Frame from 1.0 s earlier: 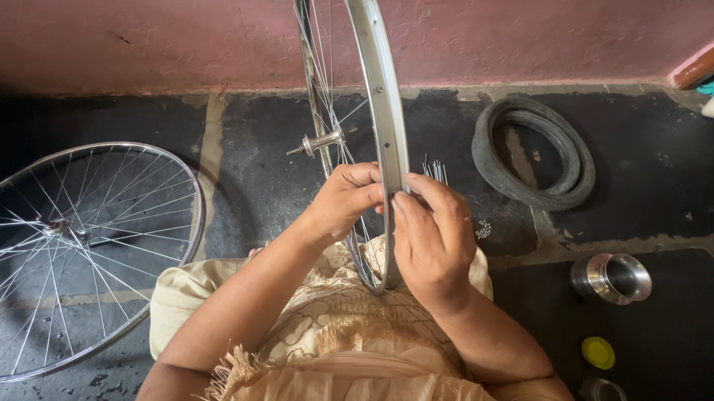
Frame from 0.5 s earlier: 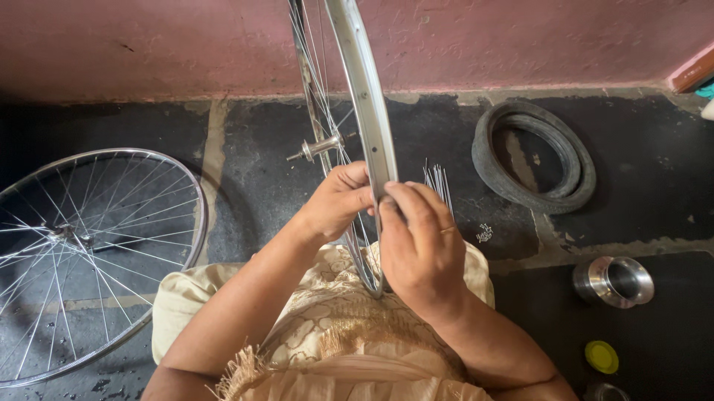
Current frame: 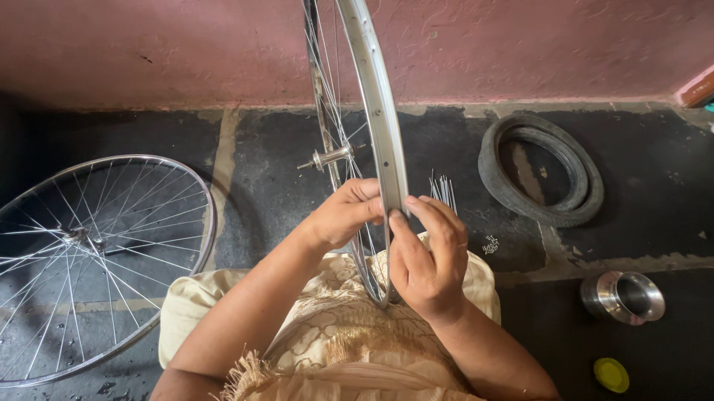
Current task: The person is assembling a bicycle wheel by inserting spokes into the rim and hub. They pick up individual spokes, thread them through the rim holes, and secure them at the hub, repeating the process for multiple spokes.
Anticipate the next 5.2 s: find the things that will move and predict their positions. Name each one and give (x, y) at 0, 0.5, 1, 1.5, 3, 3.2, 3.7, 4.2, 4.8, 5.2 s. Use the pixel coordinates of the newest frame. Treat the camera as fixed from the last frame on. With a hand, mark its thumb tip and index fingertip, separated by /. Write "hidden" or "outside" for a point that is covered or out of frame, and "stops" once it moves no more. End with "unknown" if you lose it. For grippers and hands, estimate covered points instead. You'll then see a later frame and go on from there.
partly spoked silver bicycle wheel: (353, 140) (352, 142) (354, 141) (354, 141) (356, 140) (352, 139) (283, 131) (298, 131) (319, 133) (325, 136)
left hand: (386, 207)/(401, 200) (383, 210)/(399, 204) (383, 211)/(401, 203) (383, 201)/(394, 197) (383, 202)/(401, 198) (352, 188)/(374, 173) (226, 211)/(222, 162) (208, 230)/(210, 184) (238, 228)/(242, 186) (244, 228)/(246, 181)
right hand: (402, 225)/(395, 211) (398, 232)/(393, 210) (404, 233)/(396, 209) (405, 230)/(399, 206) (397, 243)/(429, 218) (369, 253)/(395, 214) (341, 233)/(332, 222) (334, 141)/(340, 131) (314, 173)/(296, 159) (315, 165)/(290, 146)

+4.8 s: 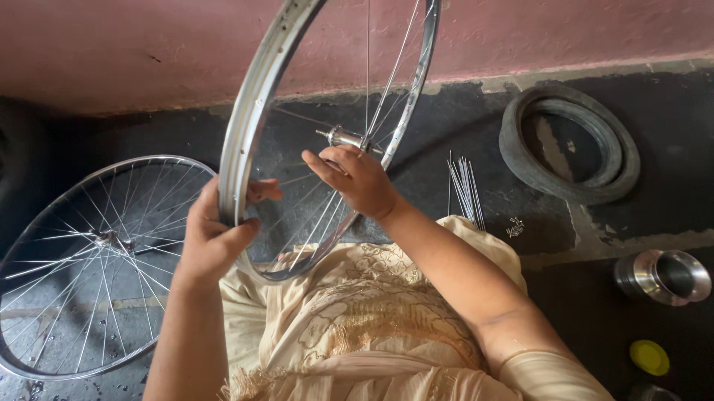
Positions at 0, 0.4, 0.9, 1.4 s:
partly spoked silver bicycle wheel: (329, 125) (336, 127) (356, 128) (350, 122)
left hand: (254, 227)/(254, 185) (260, 227)/(259, 180) (281, 247)/(294, 206) (297, 254)/(298, 225)
right hand: (327, 166)/(307, 153) (327, 157)/(300, 140) (351, 135)/(367, 144) (348, 143)/(343, 141)

